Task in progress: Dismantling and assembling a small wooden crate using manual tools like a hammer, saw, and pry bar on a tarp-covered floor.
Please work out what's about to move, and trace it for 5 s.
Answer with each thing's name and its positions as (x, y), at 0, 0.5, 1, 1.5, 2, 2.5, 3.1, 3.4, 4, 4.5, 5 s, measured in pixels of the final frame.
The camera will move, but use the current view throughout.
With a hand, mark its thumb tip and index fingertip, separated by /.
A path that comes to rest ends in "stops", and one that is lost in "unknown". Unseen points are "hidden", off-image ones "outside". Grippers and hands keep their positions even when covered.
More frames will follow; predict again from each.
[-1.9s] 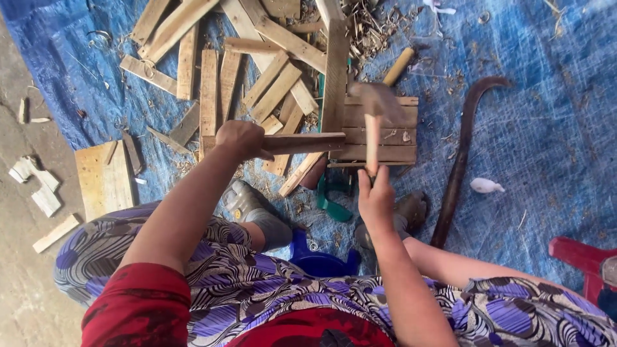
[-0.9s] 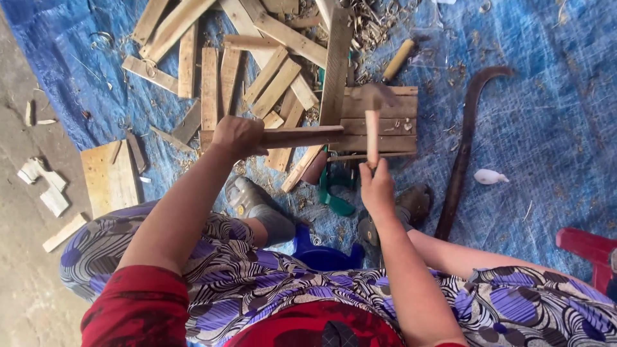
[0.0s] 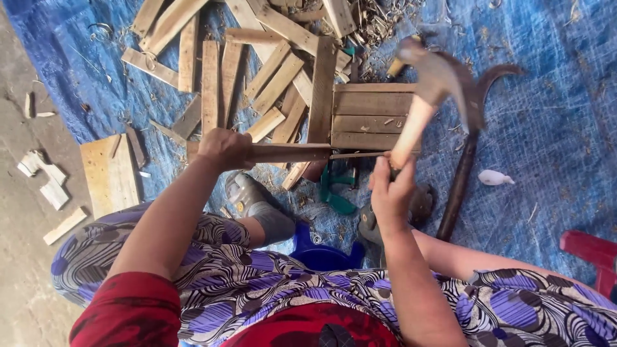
claw hammer with orange and black handle: (409, 140) (381, 143) (379, 146) (369, 156) (378, 154) (406, 134) (383, 150) (398, 142) (407, 130) (432, 122) (437, 114)
long thick weathered wooden board: (262, 152) (284, 156) (283, 151) (288, 153) (290, 153) (288, 131) (277, 133) (289, 140) (310, 164) (314, 170) (313, 168)
flat wooden slat with nail holes: (322, 92) (307, 88) (321, 68) (316, 66) (314, 61) (336, 42) (360, 80) (371, 96) (378, 134) (396, 160) (395, 152)
left hand: (251, 164)/(236, 151) (274, 180)/(253, 164) (264, 173)/(256, 156) (279, 175)/(263, 169) (284, 173)/(267, 170) (279, 153)/(266, 154) (289, 151)/(271, 148) (302, 163)/(282, 156) (312, 190)/(290, 174) (310, 195)/(295, 175) (300, 196)/(292, 175)
right hand: (383, 158)/(385, 157) (364, 166)/(371, 162) (366, 169)/(370, 168) (356, 171)/(357, 175) (361, 170)/(365, 169) (384, 157)/(404, 151) (411, 143)/(384, 139) (397, 129)/(411, 132) (454, 80)/(422, 93) (507, 48)/(460, 72) (525, 48)/(476, 67)

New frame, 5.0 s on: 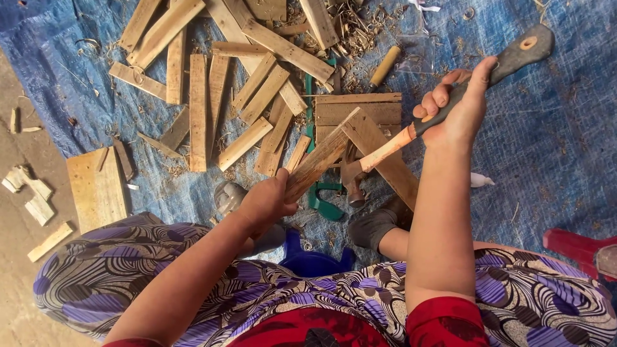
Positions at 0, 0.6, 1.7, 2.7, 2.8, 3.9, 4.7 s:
claw hammer with orange and black handle: (420, 127) (392, 147) (318, 232) (284, 252) stops
long thick weathered wooden board: (304, 178) (310, 204) (225, 224) (250, 235) (254, 237) (239, 249) (252, 249)
flat wooden slat with nail holes: (384, 162) (357, 156) (231, 128) (296, 180) (299, 181) (245, 197) (244, 201)
left hand: (291, 206)/(283, 186) (310, 243)/(295, 222) (247, 267)/(257, 242) (253, 306)/(264, 282) (258, 309)/(269, 288) (248, 311)/(264, 289) (249, 292)/(276, 285)
right hand: (499, 66)/(456, 83) (454, 89)/(422, 107) (314, 250)/(298, 243) (326, 185)/(294, 135) (329, 186)/(296, 138) (310, 222)/(299, 156) (300, 231)/(337, 215)

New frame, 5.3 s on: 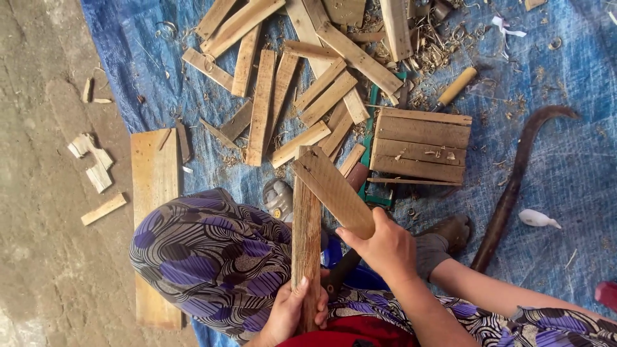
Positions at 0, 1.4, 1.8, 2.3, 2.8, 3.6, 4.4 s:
claw hammer with orange and black handle: (349, 260) (349, 260) (349, 260) (349, 260) (444, 198) (483, 139) (508, 126)
long thick weathered wooden board: (306, 239) (280, 212) (238, 244) (236, 218) (312, 194) (376, 191) (394, 222)
flat wooden slat with nail holes: (337, 196) (349, 160) (438, 146) (327, 115) stops
left hand: (304, 277)/(326, 273) (275, 273)/(291, 253) (209, 308)/(213, 320) (225, 270)/(254, 257) (313, 238)/(322, 225) (374, 215)/(373, 226) (372, 243)/(397, 267)
right hand: (340, 233)/(374, 226) (369, 214)/(386, 188) (458, 177)/(483, 155) (366, 239)/(336, 207) (450, 170)/(450, 168) (536, 62)/(492, 89) (609, 32)/(587, 50)

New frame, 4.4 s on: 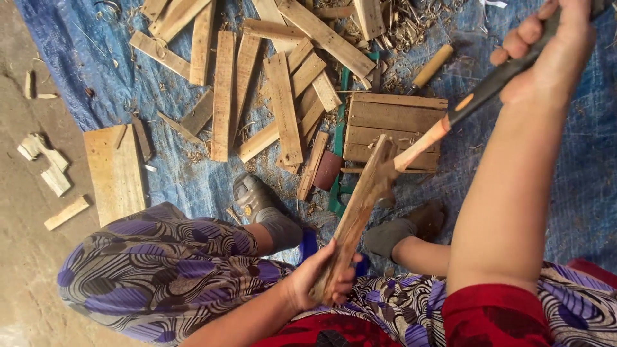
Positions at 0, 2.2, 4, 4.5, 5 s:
claw hammer with orange and black handle: (458, 112) (587, 161) hidden (576, 157) (495, 149)
long thick weathered wooden board: (357, 214) (361, 201) (375, 217) (370, 215) (319, 194)
left hand: (333, 237)/(360, 260) (335, 271)/(347, 254) (330, 281)/(348, 268) (332, 277)/(349, 264) (327, 249)/(335, 231)
right hand: outside/(552, 15) outside unknown

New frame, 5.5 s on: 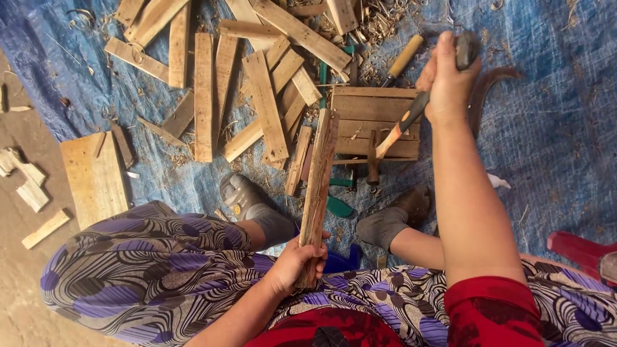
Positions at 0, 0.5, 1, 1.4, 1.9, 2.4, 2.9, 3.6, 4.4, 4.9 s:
claw hammer with orange and black handle: (408, 119) (403, 109) (422, 92) (412, 113) (420, 148) (427, 143) (507, 142) (524, 125) (435, 166) (316, 220)
long thick weathered wooden board: (316, 196) (316, 191) (317, 192) (315, 194) (316, 196) (316, 196) (350, 200) (358, 203) (334, 207) (235, 163)
left hand: (319, 251)/(328, 235) (320, 252)/(328, 235) (320, 250)/(329, 234) (319, 249)/(328, 235) (318, 250)/(326, 236) (316, 247)/(325, 235) (324, 271)/(341, 250) (335, 265)/(344, 262) (312, 248)/(332, 262) (257, 172)/(280, 187)
right hand: (448, 32)/(441, 50) (453, 26)/(441, 46) (504, 6)/(484, 29) (485, 31)/(468, 52) (489, 173)/(473, 163) (519, 163)/(498, 154) outside outside unknown

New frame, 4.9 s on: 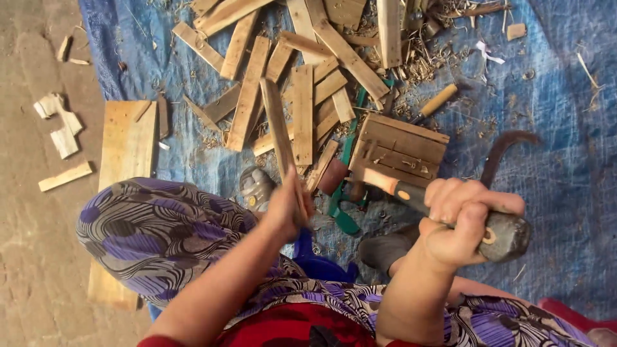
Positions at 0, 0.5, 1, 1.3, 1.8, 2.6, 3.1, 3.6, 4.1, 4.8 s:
claw hammer with orange and black handle: (410, 197) (432, 190) (419, 192) (383, 180) (390, 229) (367, 247) stops
long thick weathered wooden board: (283, 149) (253, 85) (276, 91) stops
flat wooden slat with nail holes: (303, 115) (303, 115) (303, 115) (303, 115) (303, 115) (303, 115) (303, 115) (277, 83) (270, 77) (270, 77)
brown wooden slat: (325, 121) (325, 121) (325, 121) (325, 121) (325, 121) (325, 121) (325, 121) (301, 100) (283, 97) (283, 97)
left hand: (291, 165)/(307, 185) (270, 126)/(247, 108) (360, 148)/(367, 157) (354, 106)/(356, 97) (253, 158)/(254, 121) (247, 157)/(246, 123) stops
right hand: (477, 197)/(486, 203) (451, 182)/(455, 176) (542, 240)/(525, 230) (383, 208)/(380, 195) (389, 292)/(378, 281) (403, 139)/(413, 143) (345, 144)/(348, 132) (318, 138)/(307, 128) (321, 157)/(330, 156) (317, 160)/(315, 158)

